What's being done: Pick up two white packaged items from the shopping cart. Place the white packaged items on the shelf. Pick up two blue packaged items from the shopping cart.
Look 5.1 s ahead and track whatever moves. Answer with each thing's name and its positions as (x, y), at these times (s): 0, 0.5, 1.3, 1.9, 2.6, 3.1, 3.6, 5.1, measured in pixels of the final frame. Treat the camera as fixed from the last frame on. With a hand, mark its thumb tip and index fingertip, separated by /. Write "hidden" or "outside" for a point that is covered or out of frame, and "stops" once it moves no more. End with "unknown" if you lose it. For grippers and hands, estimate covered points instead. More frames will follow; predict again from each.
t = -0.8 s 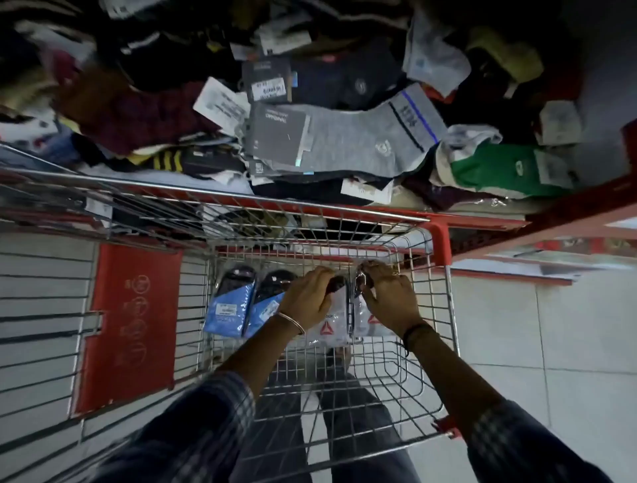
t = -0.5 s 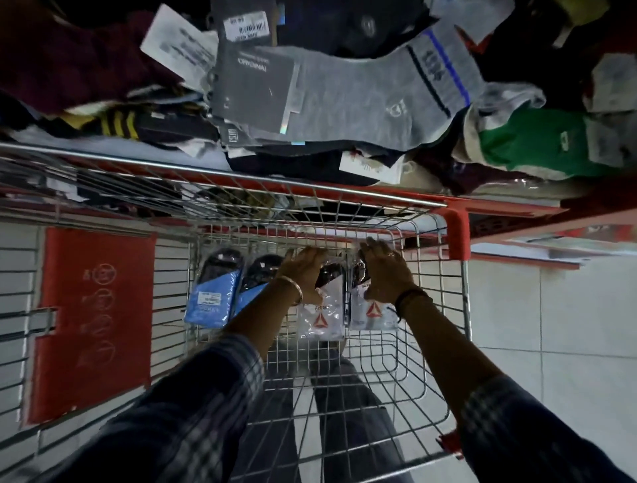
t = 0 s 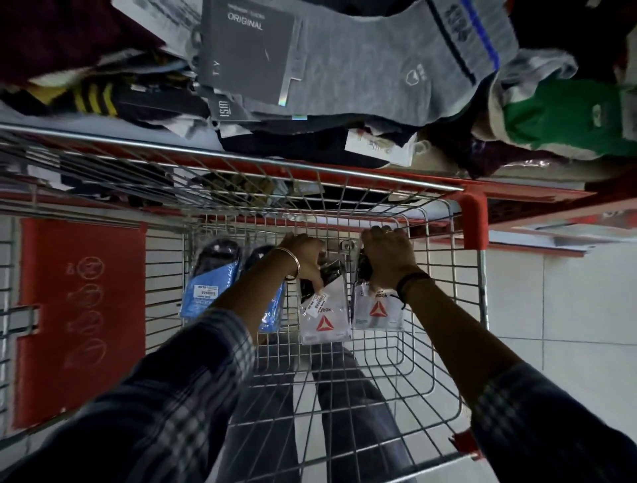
blue Jockey sock pack: (210, 280) (210, 280) (210, 280) (210, 280) (210, 280) (210, 280) (210, 280) (195, 295)
left hand: (327, 293)/(320, 259) (311, 294)/(314, 244) unknown
right hand: (371, 280)/(367, 233) (373, 293)/(378, 247) unknown

